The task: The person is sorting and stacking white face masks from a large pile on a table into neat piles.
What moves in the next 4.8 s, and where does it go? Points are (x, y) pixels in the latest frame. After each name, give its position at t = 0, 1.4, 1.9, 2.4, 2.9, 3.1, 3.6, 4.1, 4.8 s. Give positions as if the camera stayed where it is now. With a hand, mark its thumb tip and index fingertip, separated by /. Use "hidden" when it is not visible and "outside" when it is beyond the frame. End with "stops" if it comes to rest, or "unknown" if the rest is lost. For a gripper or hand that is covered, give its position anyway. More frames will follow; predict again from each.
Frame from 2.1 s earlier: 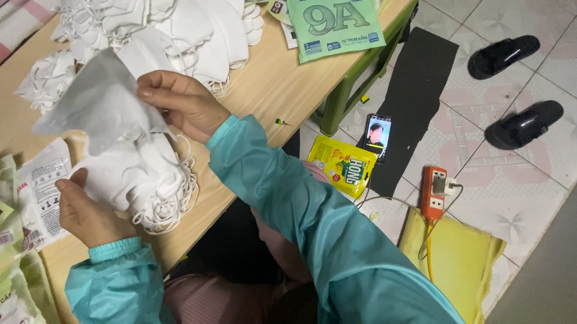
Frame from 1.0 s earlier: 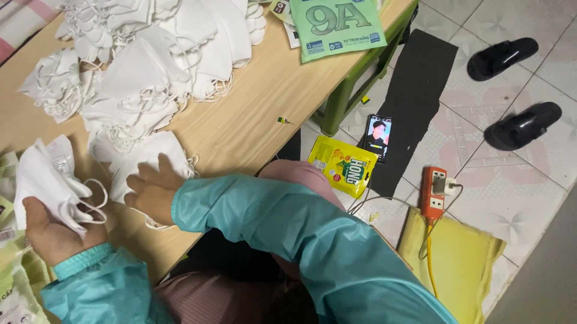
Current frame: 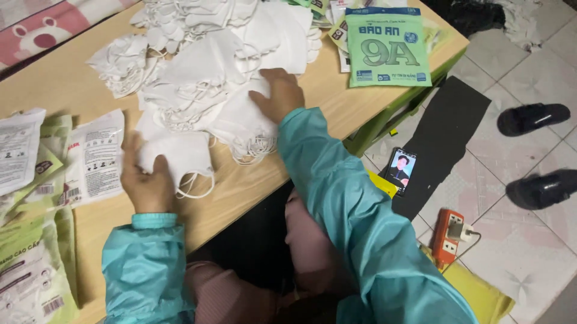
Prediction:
stack of white face masks: (176, 155) (177, 156) (186, 168) (191, 168) (195, 167) (190, 163) (191, 178) (184, 170) (204, 161)
white face mask: hidden hidden (196, 121) (191, 162) (194, 162) (189, 159) hidden hidden hidden
white face mask: hidden hidden hidden hidden hidden hidden (195, 136) (173, 145) hidden
left hand: (159, 158)/(131, 133) (162, 157)/(122, 135) (140, 142)/(163, 145) (167, 157)/(166, 152) (166, 157)/(169, 158) (160, 155)/(162, 153) (151, 142)/(162, 143) (153, 153)/(153, 151) (176, 152)/(177, 148)
right hand: (251, 93)/(261, 72) (252, 106)/(260, 85) (216, 88)/(220, 85) (236, 97)/(248, 77) (264, 101)/(250, 83) (258, 95)/(242, 82) (206, 100)/(207, 94) (208, 98)/(226, 114) (217, 85)/(222, 92)

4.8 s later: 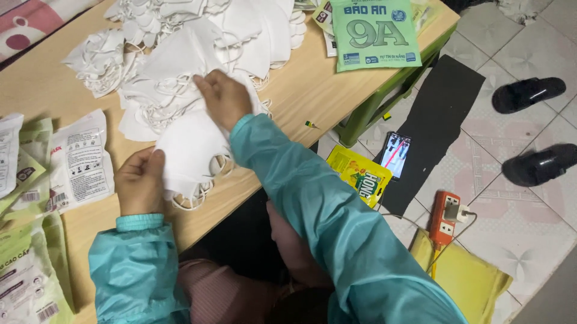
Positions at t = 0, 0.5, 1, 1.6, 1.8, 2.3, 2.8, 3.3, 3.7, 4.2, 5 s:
stack of white face masks: (189, 160) (182, 164) (171, 161) (183, 177) (180, 173) (172, 160) (172, 160) (177, 168) (178, 163) (173, 160) (178, 168)
white face mask: hidden hidden (197, 108) (178, 159) (173, 153) (166, 150) (166, 150) hidden hidden hidden hidden
white face mask: hidden hidden hidden hidden hidden hidden hidden (175, 143) (175, 156) (171, 152) hidden
left hand: (159, 152)/(160, 149) (148, 158)/(148, 155) (133, 157)/(130, 149) (143, 147)/(148, 144) (123, 144)/(120, 129) (150, 160)/(149, 145) (153, 158)/(152, 146) (148, 143)/(154, 154) (153, 156)/(157, 159) (138, 153)/(138, 155) (119, 140)/(148, 141)
right hand: (195, 80)/(202, 87) (229, 106)/(240, 94) (202, 88)/(206, 88) (171, 135)/(173, 127) (173, 126)/(179, 121) (220, 102)/(230, 83) (238, 91)/(230, 84) (176, 113)/(190, 112) (225, 107)/(233, 90) (228, 105)/(235, 86) (194, 91)/(197, 82)

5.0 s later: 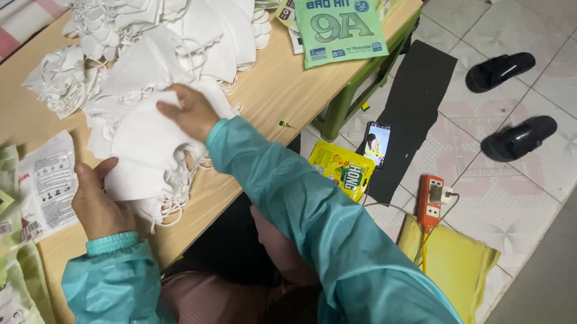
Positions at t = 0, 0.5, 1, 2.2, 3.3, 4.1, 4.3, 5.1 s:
stack of white face masks: (149, 184) (149, 173) (149, 172) (155, 178) (155, 185) (153, 178) (156, 180) (155, 183)
white face mask: (149, 135) (144, 161) (145, 161) hidden hidden hidden hidden hidden
white face mask: hidden hidden hidden hidden (140, 169) (149, 169) (153, 171) hidden
left hand: (78, 164)/(113, 161) (117, 173)/(106, 167) (121, 177)/(105, 159) (125, 178)/(128, 181) (132, 167)/(118, 160) (131, 179)/(121, 164) (134, 179)/(128, 166) (128, 174)/(130, 168)
right hand: (156, 103)/(160, 94) (194, 110)/(201, 93) (213, 103)/(196, 79) (204, 109)/(204, 96) (147, 133)/(149, 124) (193, 111)/(200, 95) (201, 115)/(210, 97) (161, 105)/(159, 106)

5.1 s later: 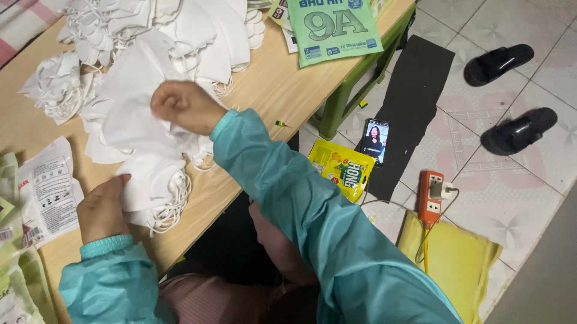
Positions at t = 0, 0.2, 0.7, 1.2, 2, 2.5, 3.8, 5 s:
stack of white face masks: (151, 187) (152, 189) (152, 187) (147, 183) (153, 190) (143, 181) (153, 181) (139, 180)
white face mask: (140, 124) (143, 168) (149, 178) (143, 174) hidden hidden hidden hidden
white face mask: hidden hidden hidden hidden (137, 170) (123, 163) hidden hidden
left hand: (123, 179)/(125, 173) (84, 170)/(118, 175) (125, 185)/(124, 185) (113, 177)/(97, 174) (99, 166)/(94, 155) (112, 177)/(56, 168) (123, 171)/(125, 170) (93, 178)/(91, 174)
right hand: (154, 109)/(153, 110) (150, 144)/(149, 146) (193, 123)/(198, 102) (204, 103)/(203, 106) (150, 155)/(147, 151) (166, 130)/(167, 110) (145, 144)/(143, 119) (198, 116)/(204, 95)

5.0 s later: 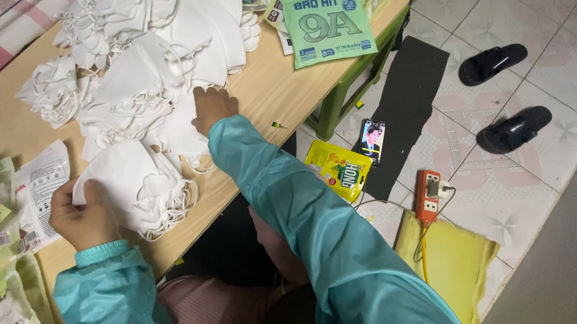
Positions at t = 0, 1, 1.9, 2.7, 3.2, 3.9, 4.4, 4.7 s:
stack of white face masks: (135, 187) (142, 185) (142, 180) (144, 178) (146, 184) (150, 191) (141, 186) (144, 187)
white face mask: hidden hidden hidden hidden (148, 120) (134, 169) (130, 178) (137, 179)
left hand: (88, 186)/(85, 182) (108, 176)/(102, 172) (106, 181)/(101, 170) (110, 182)/(106, 169) (95, 170)/(103, 168) (130, 170)/(117, 161) (106, 182)/(98, 176) (110, 180)/(108, 179)
right hand: (195, 121)/(200, 101) (134, 144)/(160, 138) (203, 114)/(203, 99) (205, 120)/(197, 115) (154, 97)/(154, 92) (135, 150)/(134, 145) (199, 117)/(204, 99) (211, 115)/(205, 107)

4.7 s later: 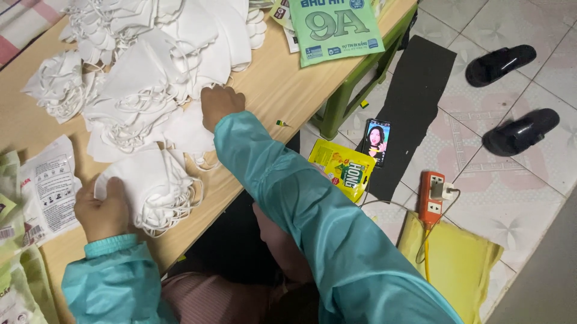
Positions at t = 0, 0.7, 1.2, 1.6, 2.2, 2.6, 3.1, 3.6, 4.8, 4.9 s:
white face mask: hidden hidden (187, 125) (137, 147) (135, 168) (137, 169) hidden hidden hidden hidden
white face mask: hidden hidden hidden hidden hidden hidden (154, 128) (143, 168) hidden hidden
white face mask: hidden hidden hidden hidden hidden hidden hidden hidden (128, 163) (116, 167)
left hand: (112, 179)/(111, 177) (111, 174)/(111, 167) (101, 182)/(98, 164) (106, 173)/(116, 155) (125, 171)/(112, 162) (115, 180)/(84, 150) (104, 162)/(119, 166) (117, 175)/(121, 172) (89, 167)/(94, 153) (109, 168)/(83, 158)
right hand: (215, 114)/(209, 106) (214, 119)/(204, 106) (199, 100)/(194, 93) (147, 127)/(150, 121) (206, 131)/(194, 124) (208, 131)/(191, 128) (159, 118)/(155, 107) (185, 138)/(170, 128) (151, 149)/(143, 135) (144, 163)/(137, 152)

